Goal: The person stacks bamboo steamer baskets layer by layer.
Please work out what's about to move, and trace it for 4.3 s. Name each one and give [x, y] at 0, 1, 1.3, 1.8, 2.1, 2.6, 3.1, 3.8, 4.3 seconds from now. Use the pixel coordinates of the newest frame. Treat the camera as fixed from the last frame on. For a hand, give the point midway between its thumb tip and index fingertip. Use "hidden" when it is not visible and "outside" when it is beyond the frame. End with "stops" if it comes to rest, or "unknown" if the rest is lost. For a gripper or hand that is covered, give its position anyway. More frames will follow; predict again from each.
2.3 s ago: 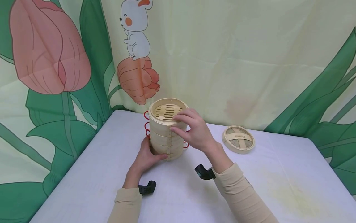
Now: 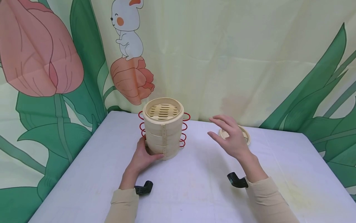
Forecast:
right hand: [212, 127] [231, 130] [234, 130] [236, 130] [236, 130] [237, 133] stops

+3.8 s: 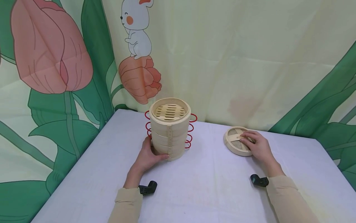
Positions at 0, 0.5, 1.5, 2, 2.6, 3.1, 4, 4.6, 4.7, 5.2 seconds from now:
round bamboo steamer lid: [240, 140] [239, 139] [235, 134] [231, 124] [223, 109] [207, 105] [171, 104] [167, 104] stops
right hand: [244, 138] [243, 138] [240, 132] [236, 122] [226, 106] [210, 100] [174, 98] [168, 99] stops

